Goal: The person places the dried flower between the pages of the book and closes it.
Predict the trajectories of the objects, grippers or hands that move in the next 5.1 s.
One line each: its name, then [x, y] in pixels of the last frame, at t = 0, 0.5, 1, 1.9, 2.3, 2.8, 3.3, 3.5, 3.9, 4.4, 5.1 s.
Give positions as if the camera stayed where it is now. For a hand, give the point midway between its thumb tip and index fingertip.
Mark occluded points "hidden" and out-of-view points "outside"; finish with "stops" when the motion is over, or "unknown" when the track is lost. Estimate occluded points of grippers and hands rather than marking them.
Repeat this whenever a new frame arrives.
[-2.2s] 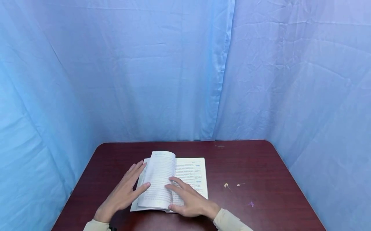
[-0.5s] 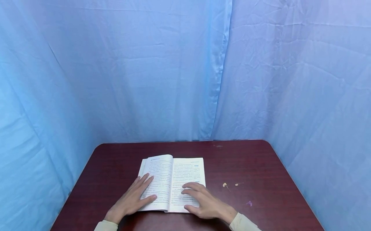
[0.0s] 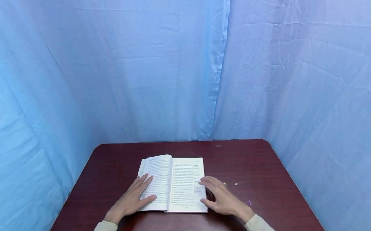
yellow dried flower: [224, 184] [224, 184] [224, 184] [224, 184] [224, 185] [224, 184] [221, 180] [217, 177] [211, 175] [202, 175] [192, 173]
right hand: [203, 190] [220, 184] [229, 184] [231, 186] [232, 187] [233, 187] [230, 182] [226, 180] [219, 178] [211, 177] [200, 176]

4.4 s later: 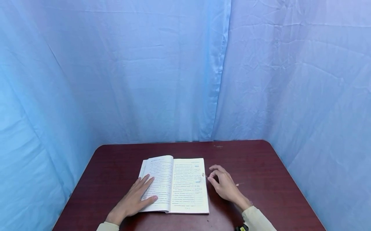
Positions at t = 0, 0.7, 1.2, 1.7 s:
yellow dried flower: [203, 175] [193, 174] [186, 173] hidden
right hand: [212, 178] [201, 177] [195, 176] unknown

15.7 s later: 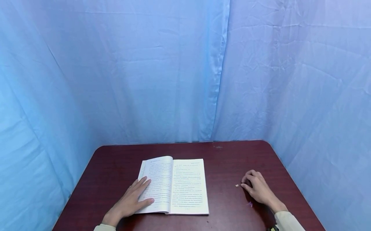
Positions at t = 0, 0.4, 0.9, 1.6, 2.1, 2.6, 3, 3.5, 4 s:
small pale pink dried flower: [237, 185] [237, 183] [237, 183] [226, 177] [215, 175] [203, 175] [195, 174] [187, 175] [182, 175]
right hand: [244, 183] [245, 184] [245, 184] [234, 178] [223, 177] [211, 176] [204, 177] [195, 177] [191, 177]

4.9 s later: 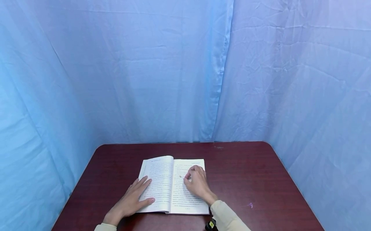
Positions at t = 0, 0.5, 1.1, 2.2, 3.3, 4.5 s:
right hand: [189, 179] [189, 178] [195, 170] [201, 162] stops

